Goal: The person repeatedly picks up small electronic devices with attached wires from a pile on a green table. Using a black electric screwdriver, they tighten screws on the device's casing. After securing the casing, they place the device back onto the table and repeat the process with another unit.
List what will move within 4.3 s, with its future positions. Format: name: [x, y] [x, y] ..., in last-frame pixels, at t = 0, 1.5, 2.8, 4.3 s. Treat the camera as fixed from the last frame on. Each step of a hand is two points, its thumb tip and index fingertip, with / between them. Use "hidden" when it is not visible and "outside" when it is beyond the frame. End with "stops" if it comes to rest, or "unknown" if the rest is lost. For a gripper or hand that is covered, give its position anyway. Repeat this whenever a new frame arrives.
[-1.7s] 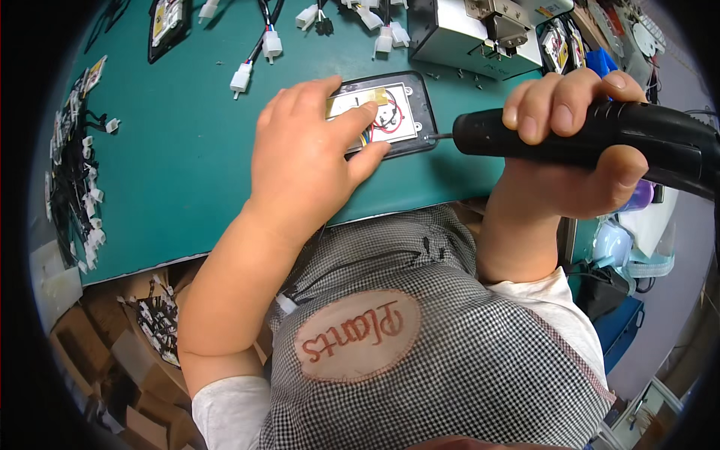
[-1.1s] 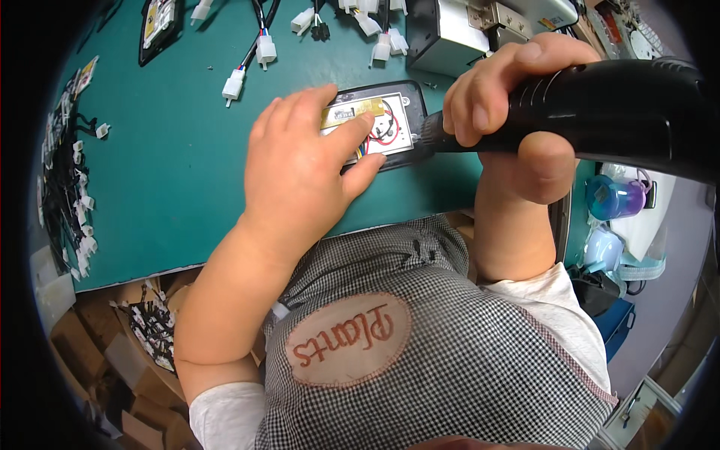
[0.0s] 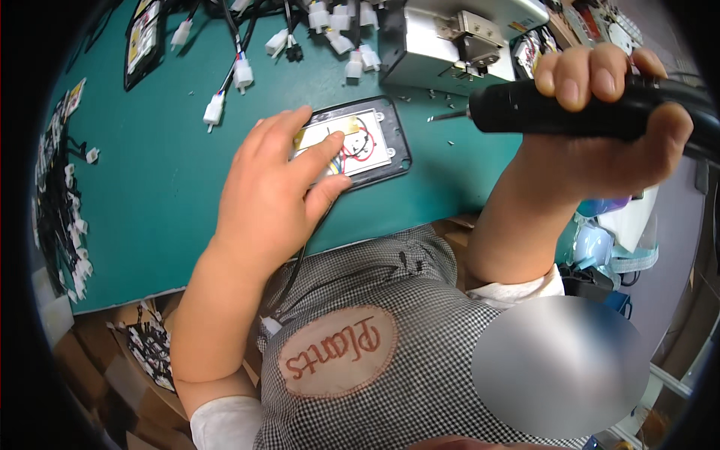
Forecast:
black electric screwdriver: [596, 109] [383, 116] [364, 85] [191, 125]
wired display unit in black casing: [349, 144] [269, 171] hidden hidden
left hand: [330, 181]/[335, 139] [299, 193]/[292, 137] [87, 170]/[81, 158] unknown
right hand: [683, 152]/[652, 66] [270, 229]/[293, 89] [393, 83]/[348, 36] unknown

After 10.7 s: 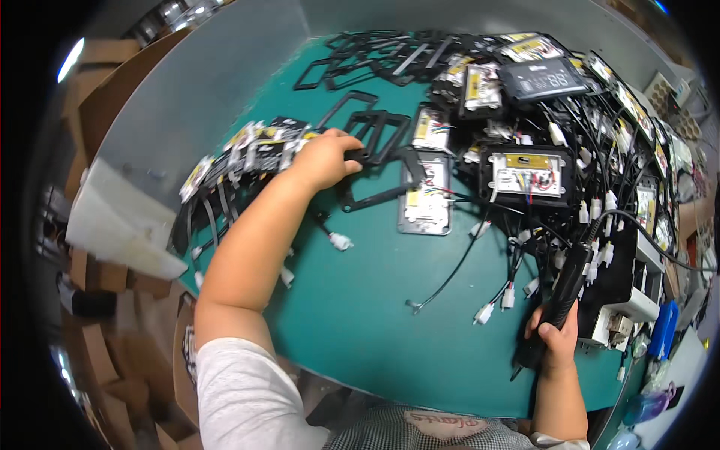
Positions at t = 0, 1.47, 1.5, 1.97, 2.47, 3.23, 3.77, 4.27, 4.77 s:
black electric screwdriver: [557, 304] [608, 345] [608, 346] [611, 352] [609, 352] [601, 345] [597, 346] stops
black plastic casing frame: [385, 137] [470, 362] [472, 362] [490, 368] [495, 380] stops
black plastic casing frame: [360, 135] [383, 209] [383, 209] [383, 209] [372, 171] [373, 159] [373, 159] hidden hidden
black plastic casing frame: [344, 114] hidden hidden hidden [358, 121] stops
bunch of wired display modules: [242, 180] [242, 180] [242, 180] [242, 180] [242, 180] [242, 180] [256, 184] [330, 215] [346, 222]
black-framed display unit with thin cable: [426, 197] [426, 197] [426, 197] [426, 197] [426, 197] [453, 192] [441, 209] stops
left hand: [360, 171]/[362, 150] [445, 342]/[436, 336] [446, 342]/[438, 336] [471, 346]/[465, 343] [369, 193]/[355, 177] [476, 224]/[471, 188] [278, 184]/[233, 178] [355, 241]/[342, 212] [338, 191]/[355, 150]
right hand: [542, 327]/[557, 287] [611, 341]/[610, 303] [613, 341]/[612, 304] [619, 347]/[617, 308] [614, 356]/[606, 320] [609, 349]/[601, 316] [606, 351]/[599, 319] [599, 342]/[593, 309] [596, 343]/[589, 310]

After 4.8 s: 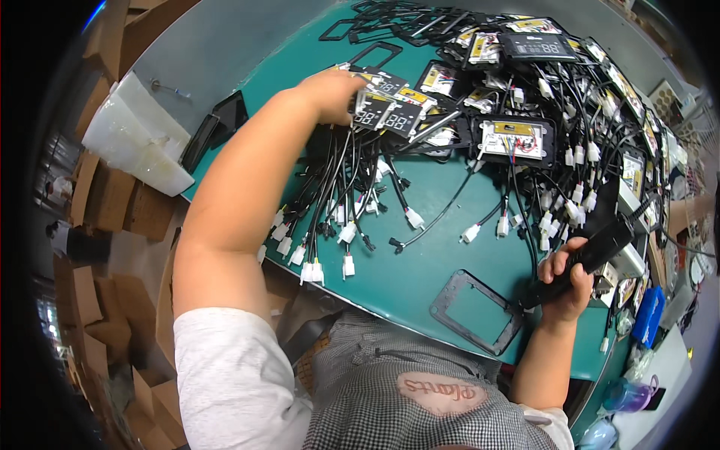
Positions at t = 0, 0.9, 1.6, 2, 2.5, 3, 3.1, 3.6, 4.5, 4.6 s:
black electric screwdriver: [578, 265] [627, 353] [618, 364] [647, 358] [617, 355] [609, 380] [606, 379] [600, 375] [591, 331] [590, 330]
black plastic casing frame: [478, 312] [478, 312] [479, 310] [491, 308] [488, 307] [491, 310] stops
white display module with yellow tape and wires: [343, 96] [467, 292] [478, 308] [489, 305] [486, 304] [492, 310] stops
bunch of wired display modules: [349, 146] [336, 132] stops
left hand: [346, 113]/[365, 82] [448, 312]/[469, 260] [452, 311]/[476, 304] [460, 316]/[481, 300] [452, 313]/[479, 300] [523, 352]/[527, 345] [522, 354]/[520, 352] [511, 366]/[497, 369] [480, 326]/[494, 312] [480, 326]/[494, 312]
right hand: [580, 270]/[572, 241] [633, 367]/[650, 315] [625, 403]/[647, 337] [651, 413]/[672, 344] [622, 375]/[631, 333] [621, 427]/[643, 366] [621, 423]/[639, 366] [623, 413]/[631, 361] [588, 356]/[594, 290] [585, 354]/[592, 289]

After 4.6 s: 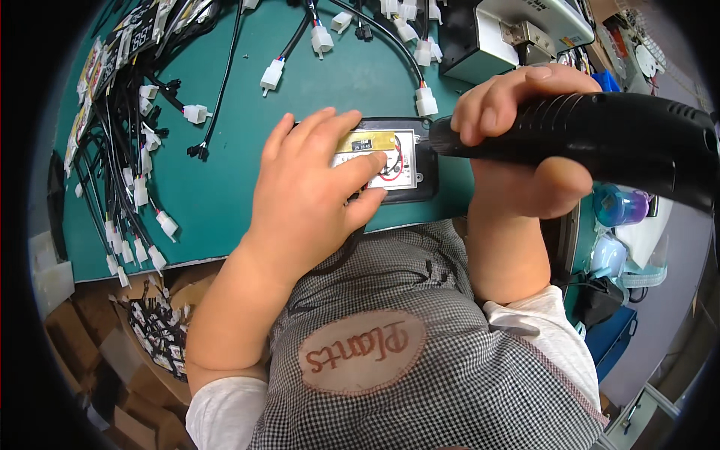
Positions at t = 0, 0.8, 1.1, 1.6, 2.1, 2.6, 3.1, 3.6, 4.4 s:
black electric screwdriver: [571, 129] [665, 116] [651, 94] [583, 170] [563, 209] [565, 202] [572, 198] [621, 239] [562, 237]
right hand: [591, 194]/[526, 50] [709, 173]/[681, 87] [694, 127]/[653, 60] [632, 272]/[583, 109] [564, 320]/[539, 155] [582, 324]/[567, 155] [612, 320]/[600, 149] [673, 329]/[686, 215] [569, 352]/[592, 197]

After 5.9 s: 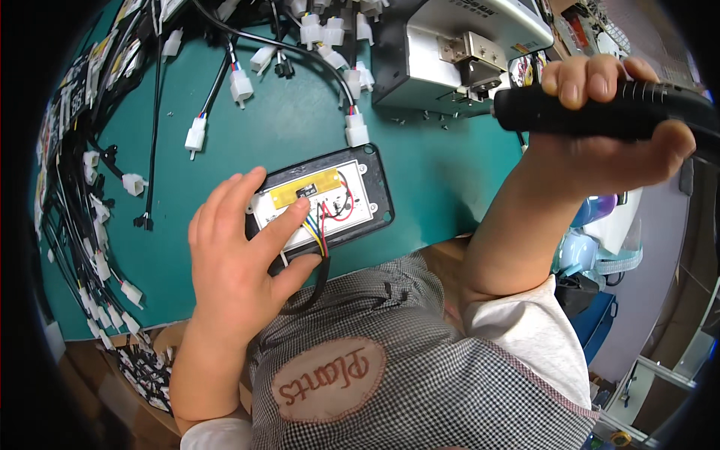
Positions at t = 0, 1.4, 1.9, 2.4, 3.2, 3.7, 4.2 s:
black electric screwdriver: [608, 112] [270, 364] [534, 272] [570, 177] [411, 95] [410, 92] [455, 91]
black plastic casing frame: [319, 206] [284, 227] [254, 237] hidden hidden hidden hidden
white display module with yellow tape and wires: [313, 206] [283, 219] [253, 242] hidden hidden hidden hidden
black plastic casing frame: hidden hidden hidden hidden [111, 78] [99, 89] [125, 153]
black plastic casing frame: hidden hidden hidden hidden hidden [61, 119] [114, 227]
bunch of wired display modules: [81, 152] [81, 152] [81, 152] [81, 152] [55, 179] [51, 190] [51, 190]
left hand: [292, 263]/[296, 208] [292, 249]/[278, 185] [237, 266]/[229, 229] unknown
right hand: [687, 188]/[639, 67] [351, 441]/[214, 313] [630, 349]/[581, 186] [667, 257]/[572, 75] [499, 117]/[379, 68] [489, 103]/[380, 58] [556, 88]/[444, 19]

